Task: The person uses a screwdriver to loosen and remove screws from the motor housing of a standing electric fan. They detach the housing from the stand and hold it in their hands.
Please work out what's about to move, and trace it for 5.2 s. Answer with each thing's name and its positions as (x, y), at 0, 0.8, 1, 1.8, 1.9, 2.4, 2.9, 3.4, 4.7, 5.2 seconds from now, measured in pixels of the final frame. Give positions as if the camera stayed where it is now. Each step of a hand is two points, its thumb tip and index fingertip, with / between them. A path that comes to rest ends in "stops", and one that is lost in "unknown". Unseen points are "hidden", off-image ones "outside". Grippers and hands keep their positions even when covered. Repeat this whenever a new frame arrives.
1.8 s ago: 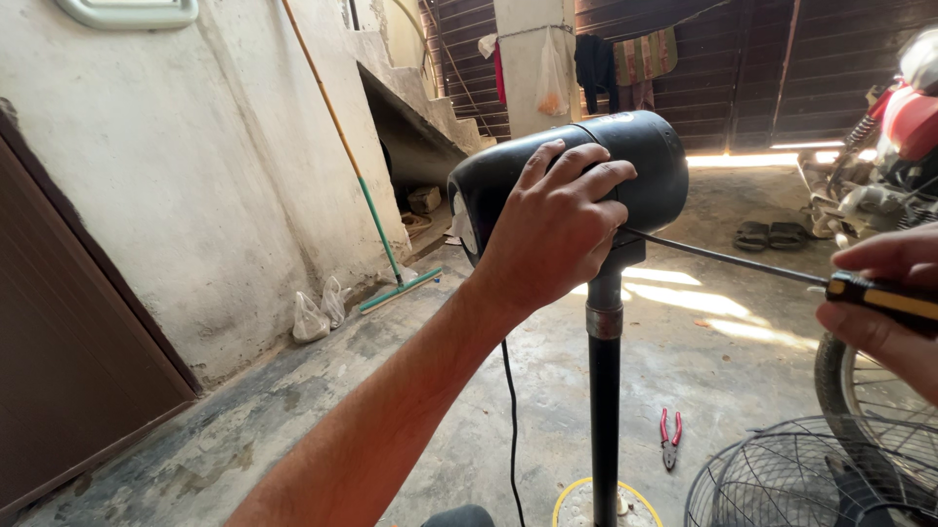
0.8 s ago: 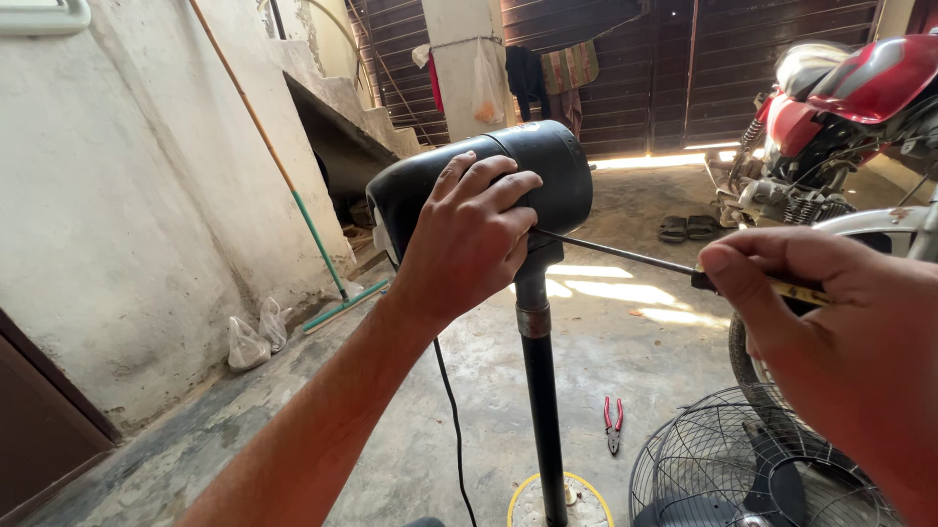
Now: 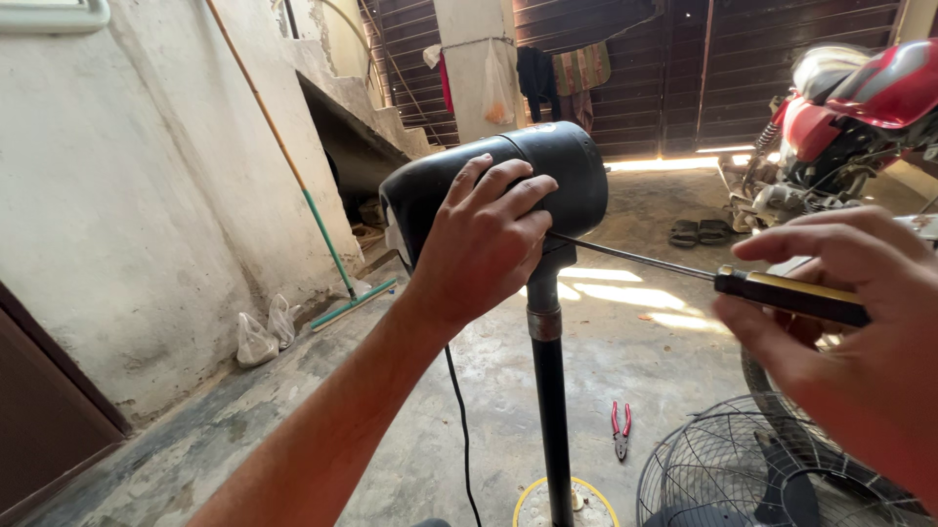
black and yellow screwdriver: (706, 275) (707, 291) (724, 267) (718, 270) (716, 268) (719, 278) (734, 284) (727, 301) (659, 314) (663, 310)
left hand: (543, 232)/(542, 226) (544, 233)/(545, 232) (544, 230)/(546, 226) (542, 235)/(545, 229) (543, 233)/(546, 229) (546, 230)/(548, 226) (545, 235)/(520, 136) (540, 237)/(527, 128) (526, 249)/(518, 134) (526, 249)/(516, 131)
right hand: (720, 299)/(743, 261) (724, 320)/(739, 286) (741, 283)/(753, 280) (755, 272)/(758, 263) (744, 292)/(754, 267) (738, 297)/(752, 282) (749, 318)/(761, 275) (737, 322)/(747, 288) (675, 350)/(681, 321) (680, 345)/(686, 320)

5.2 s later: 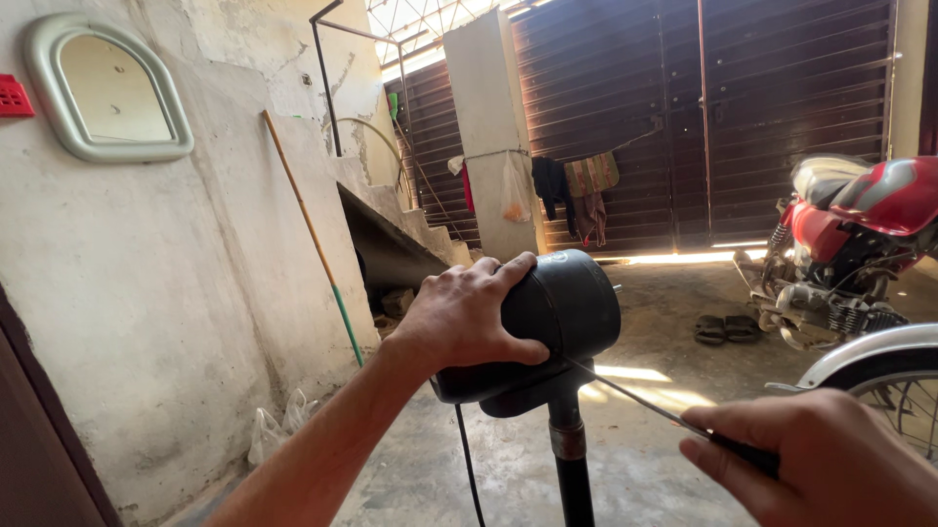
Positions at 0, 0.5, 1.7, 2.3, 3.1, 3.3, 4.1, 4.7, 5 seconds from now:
black and yellow screwdriver: (674, 419) (653, 398) (671, 400) (671, 398) (677, 391) (656, 379) (678, 388) (701, 398) (713, 393)
left hand: (541, 362)/(526, 255) (538, 356)/(522, 252) (544, 359)/(528, 254) (554, 355)/(532, 255) (559, 362)/(534, 251) (559, 363)/(535, 251) (561, 345)/(557, 344) (561, 349)/(565, 348) (561, 351)/(564, 348)
right hand: (695, 456)/(698, 428) (705, 452)/(678, 408) (731, 445)/(644, 383) (698, 423)/(651, 381) (693, 416)/(660, 375) (703, 418)/(654, 373) (715, 456)/(682, 386) (743, 435)/(748, 402) (754, 443)/(730, 405)

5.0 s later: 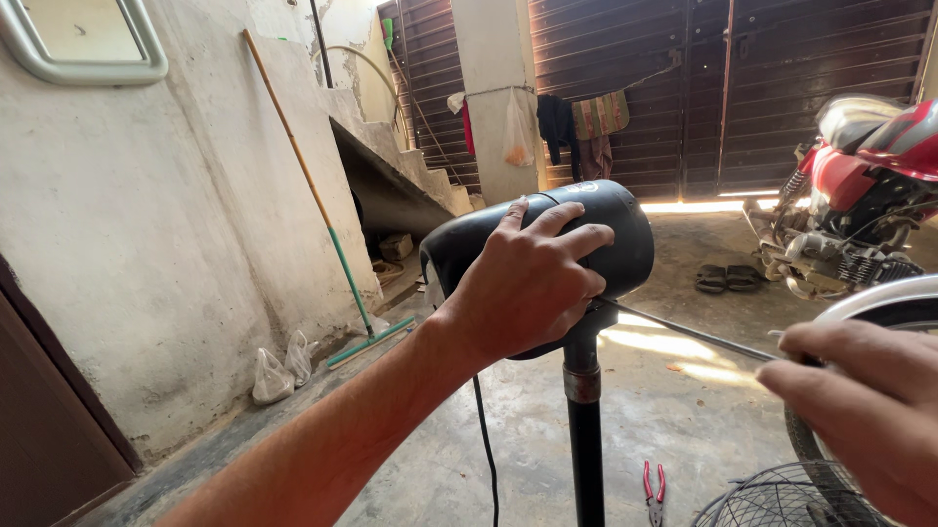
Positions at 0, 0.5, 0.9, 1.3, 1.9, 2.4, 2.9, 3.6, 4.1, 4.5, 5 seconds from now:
black and yellow screwdriver: (747, 351) (764, 350) (765, 355) (754, 368) (730, 371) (731, 368) (737, 365) (742, 357) (726, 367) (715, 362) (690, 378)
left hand: (584, 302)/(588, 299) (594, 305)/(579, 309) (599, 302)/(585, 309) (593, 301)/(583, 307) (587, 305)/(574, 311) (588, 305)/(578, 310) (594, 302)/(581, 295) (556, 305)/(542, 196) (552, 305)/(544, 194) (549, 309)/(542, 197) (544, 313)/(536, 204)
right hand: (788, 404)/(766, 364) (769, 386)/(772, 333) (784, 390)/(776, 352) (773, 395)/(781, 348) (748, 422)/(744, 366) (766, 383)/(775, 374) (773, 379)/(765, 365) (754, 396)/(750, 364) (747, 408)/(730, 366) (733, 404)/(718, 365) (710, 414)/(694, 377)

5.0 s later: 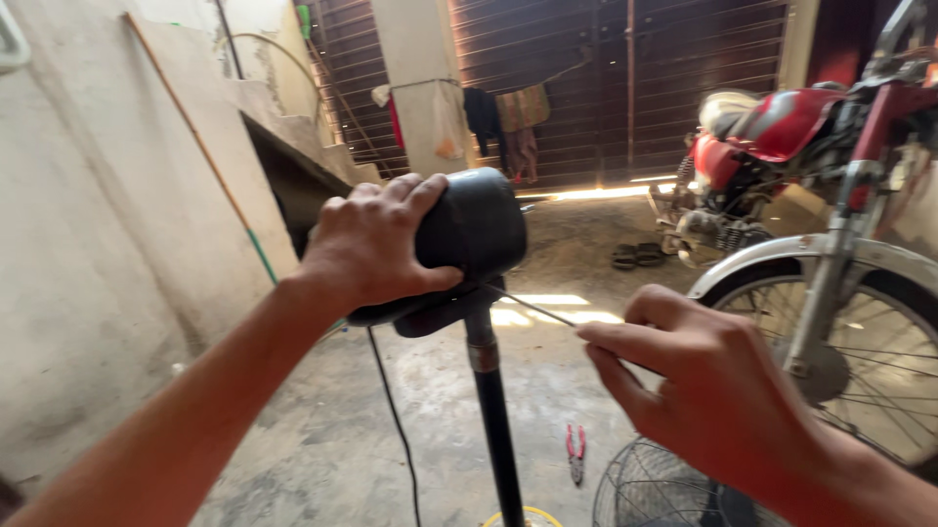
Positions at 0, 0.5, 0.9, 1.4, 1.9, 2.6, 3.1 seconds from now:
black and yellow screwdriver: (577, 328) (578, 322) (583, 325) (593, 322) (599, 323) (596, 330) (586, 339)
right hand: (595, 357)/(581, 327) (591, 354)/(583, 334) (598, 357)/(588, 334) (604, 355)/(592, 330) (605, 345)/(605, 323) (606, 354)/(607, 340) (610, 381)/(601, 343)

